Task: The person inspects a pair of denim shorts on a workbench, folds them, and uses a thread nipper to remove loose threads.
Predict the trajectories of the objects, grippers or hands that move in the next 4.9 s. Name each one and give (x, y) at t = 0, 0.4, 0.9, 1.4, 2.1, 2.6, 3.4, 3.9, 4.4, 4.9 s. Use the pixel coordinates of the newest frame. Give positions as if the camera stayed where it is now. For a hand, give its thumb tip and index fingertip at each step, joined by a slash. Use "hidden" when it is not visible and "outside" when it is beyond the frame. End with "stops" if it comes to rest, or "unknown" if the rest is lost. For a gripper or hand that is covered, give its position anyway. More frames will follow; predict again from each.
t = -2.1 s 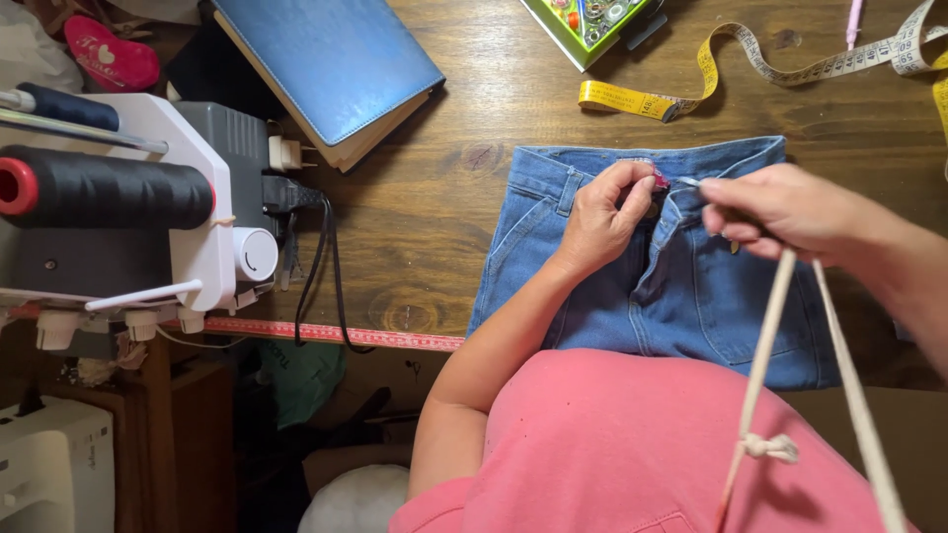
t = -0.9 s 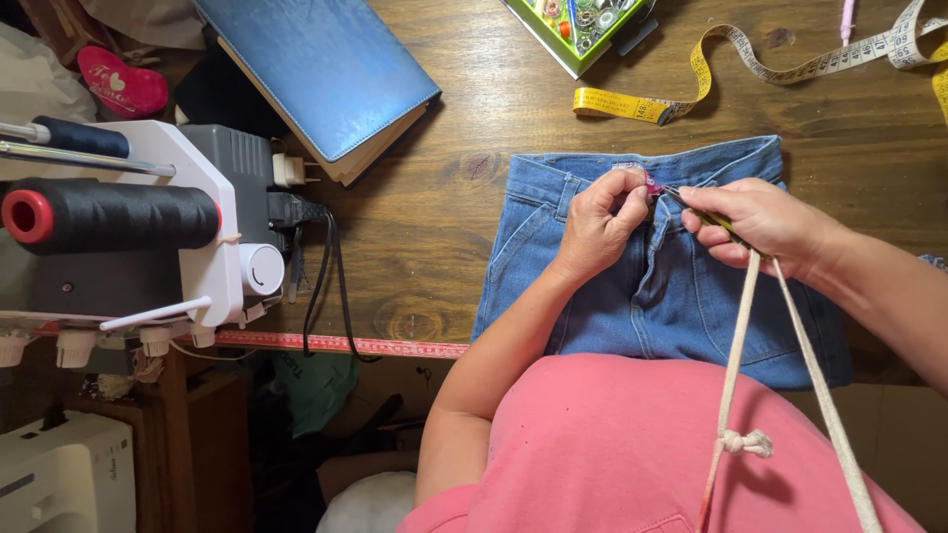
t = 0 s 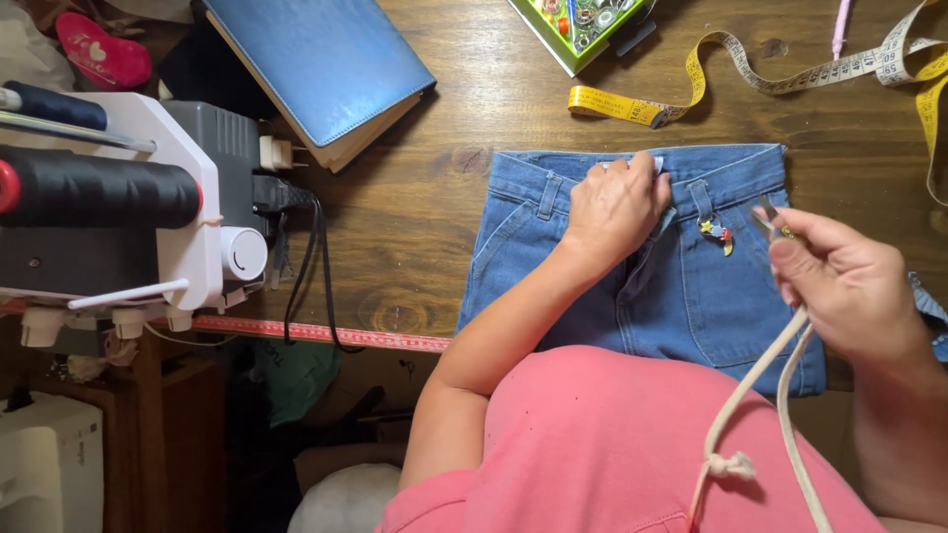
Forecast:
yellow-green thread nipper: (782, 232) (754, 251) (828, 240) (717, 180) (708, 185) (711, 183) (708, 179) (700, 179) (704, 174) (693, 175)
left hand: (665, 181)/(638, 181) (644, 173)/(638, 179) (641, 172)/(636, 179) (638, 171)/(634, 180) (638, 172)/(633, 180) (633, 169)/(627, 181) (631, 164)/(629, 178) (631, 164)/(625, 180) (618, 168)/(614, 177) (611, 174)/(606, 179)
right hand: (777, 243)/(764, 212) (754, 328)/(740, 225) (776, 223)/(785, 204) (686, 182)/(697, 162) (684, 182)/(694, 177) (687, 179)/(700, 174) (684, 177)/(694, 175) (676, 176)/(686, 175) (681, 171)/(693, 168) (671, 170)/(681, 170)

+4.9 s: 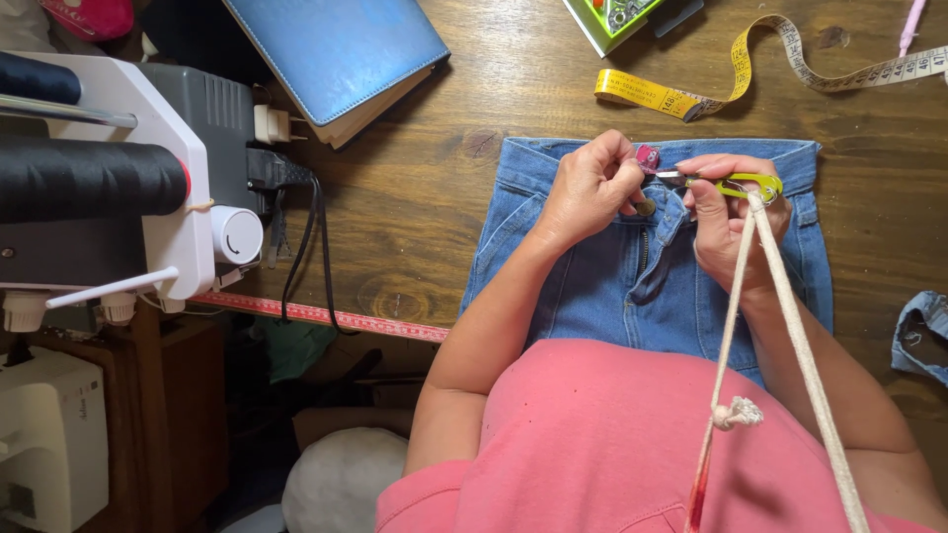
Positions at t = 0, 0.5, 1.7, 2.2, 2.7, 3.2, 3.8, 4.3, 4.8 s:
yellow-green thread nipper: (723, 184) (756, 157) (711, 173) (717, 174) (715, 178) (715, 177) (752, 145) (711, 156) (702, 162)
left hand: (632, 172)/(626, 177) (628, 172)/(642, 147) (624, 156)/(621, 146) (622, 156)/(612, 146) (622, 155)/(607, 148) (616, 150)/(600, 145) (685, 176)/(626, 147) (632, 161)/(625, 169) (629, 163)/(629, 170)
right hand: (698, 175)/(710, 176) (741, 163)/(743, 142) (698, 173)/(697, 162) (706, 176)/(704, 163) (701, 177)/(703, 166) (698, 174)/(703, 168) (734, 149)/(736, 121) (699, 160)/(702, 135) (682, 163)/(686, 148)

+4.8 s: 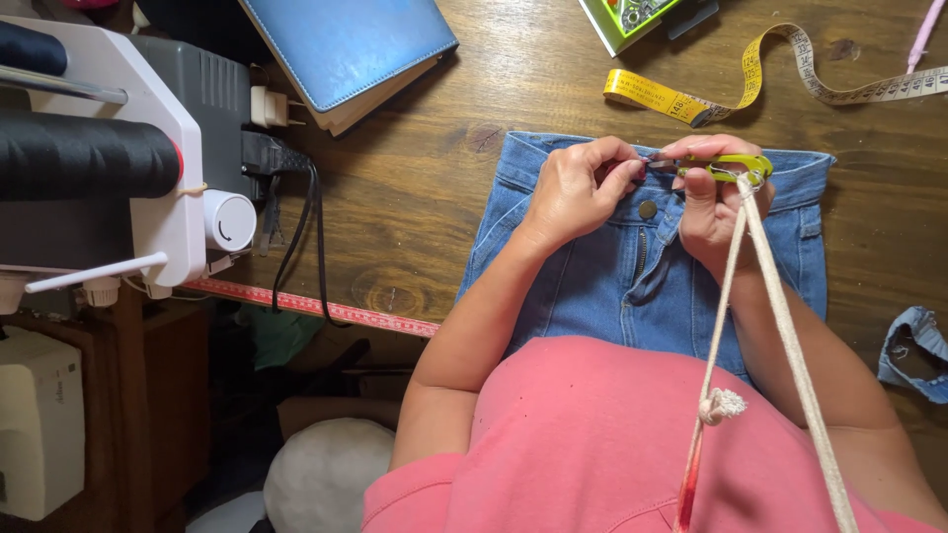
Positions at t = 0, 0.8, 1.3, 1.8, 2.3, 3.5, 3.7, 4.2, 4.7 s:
yellow-green thread nipper: (714, 166) (707, 168) (729, 164) (722, 180) (717, 181) (710, 184) (706, 184) (713, 182) (727, 160)
left hand: (637, 163)/(637, 170) (628, 175)/(627, 181) (627, 177)/(623, 183) (622, 168)/(621, 157) (621, 166)/(619, 153) (608, 157)/(601, 148) (609, 157)/(602, 148) (595, 150)/(592, 135) (664, 158)/(618, 138)
right hand: (694, 166)/(698, 151) (687, 173)/(691, 156) (703, 166)/(707, 156) (709, 181)/(712, 169) (703, 186)/(708, 171) (698, 185)/(702, 171) (692, 190)/(695, 174) (701, 185)/(707, 174) (714, 164)/(705, 125)

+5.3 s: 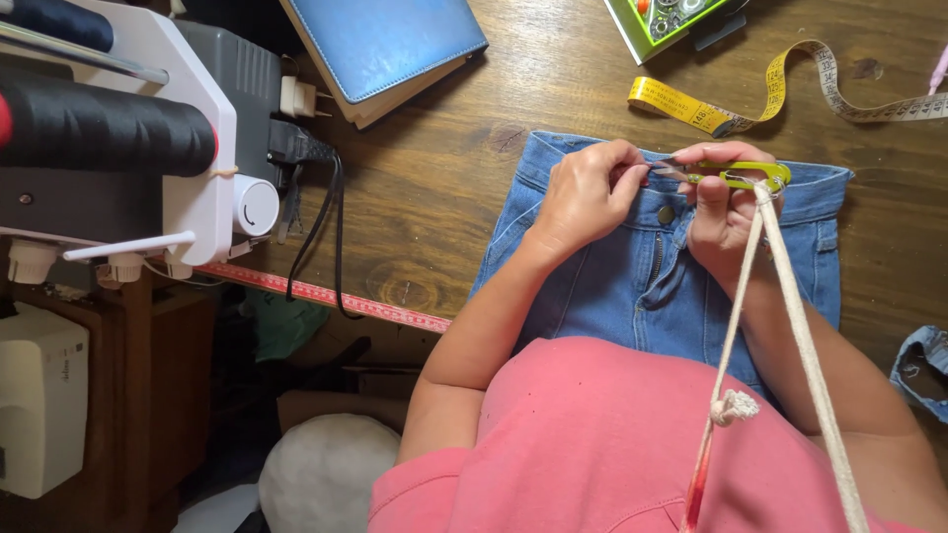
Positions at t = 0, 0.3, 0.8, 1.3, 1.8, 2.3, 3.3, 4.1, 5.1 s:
yellow-green thread nipper: (726, 173) (717, 176) (721, 185) (718, 187) (717, 185) (714, 186) (718, 195) (708, 201) (698, 206)
left hand: (641, 171)/(638, 175) (639, 173)/(636, 180) (641, 173)/(638, 181) (640, 174)/(637, 179) (639, 179)/(637, 180) (637, 179)/(634, 183) (629, 166)/(622, 176) (622, 165)/(613, 159) (614, 163)/(616, 157)
right hand: (709, 178)/(711, 153) (701, 180)/(704, 162) (703, 186)/(706, 171) (702, 191)/(704, 172) (691, 185)/(695, 174) (695, 191)/(700, 171) (707, 199)/(707, 182) (694, 207)/(696, 191) (681, 209)/(685, 194)

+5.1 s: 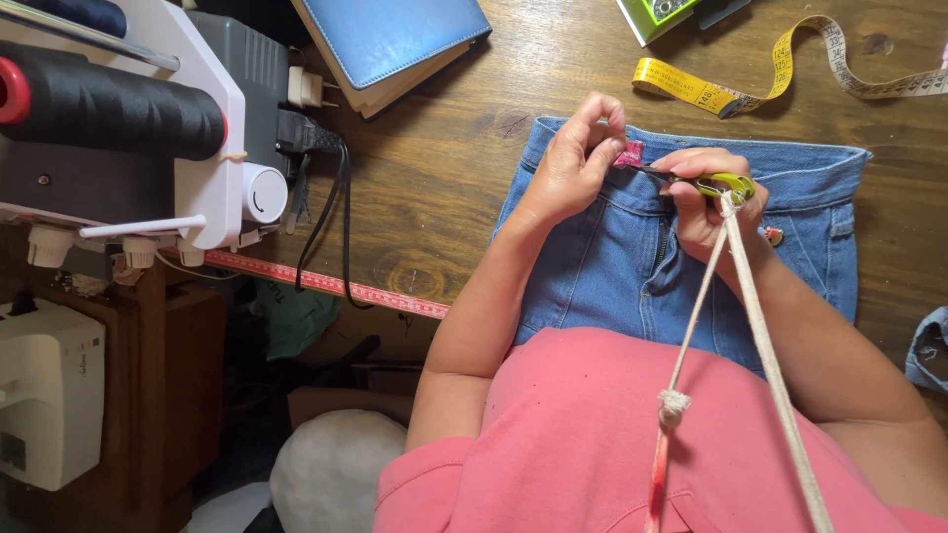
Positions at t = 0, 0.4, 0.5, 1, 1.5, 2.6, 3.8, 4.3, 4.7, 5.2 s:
yellow-green thread nipper: (699, 181) (726, 167) (737, 165) (720, 163) (699, 164) (732, 158) (713, 178) (698, 183) (701, 183) (724, 177)
left hand: (615, 142)/(616, 135) (627, 153)/(634, 157) (647, 153)/(628, 154) (638, 149)/(625, 153) (633, 163)/(637, 165) (629, 177)/(623, 185) (612, 158)/(613, 181) (611, 161)/(613, 182) (613, 171)/(613, 188) (605, 165)/(595, 187)
right hand: (681, 183)/(686, 170) (709, 172)/(716, 150) (719, 169)/(726, 146) (699, 168)/(707, 146) (679, 167)/(687, 150) (719, 160)/(725, 140) (695, 185)/(695, 168) (674, 189)/(680, 171) (674, 186)/(678, 175) (710, 184)/(709, 169)

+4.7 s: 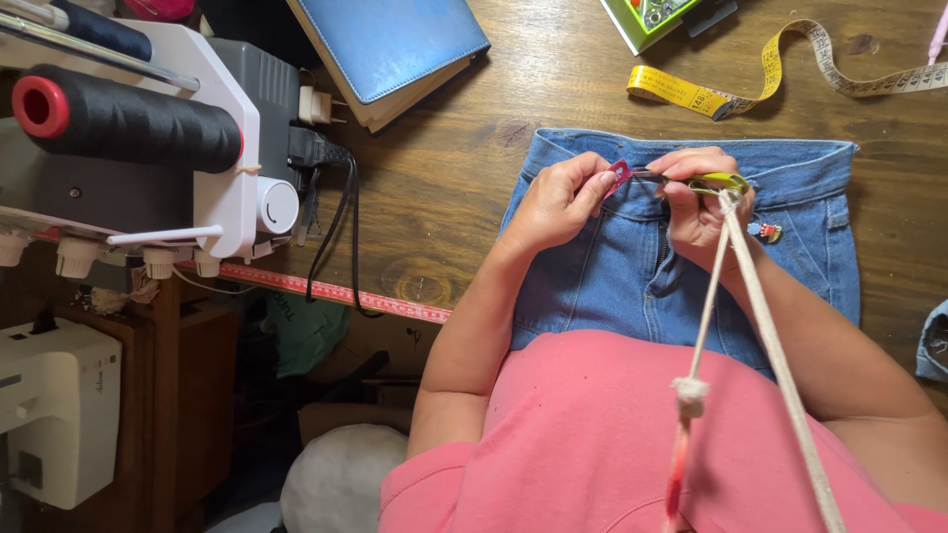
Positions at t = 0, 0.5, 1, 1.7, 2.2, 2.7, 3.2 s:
yellow-green thread nipper: (696, 181) (717, 174) (729, 178) (706, 179) (681, 182) stops
left hand: (611, 173)/(612, 190) (602, 168)/(594, 190) (616, 181)/(621, 161) (623, 177)/(618, 174) (624, 185)/(621, 184) (626, 189)/(624, 188) (629, 191)/(626, 190)
right hand: (669, 185)/(673, 174) (703, 180)/(702, 167) (709, 188)/(707, 165) (692, 192)/(686, 168) (661, 189)/(657, 179) (654, 187)/(657, 182) (649, 192)/(652, 180)

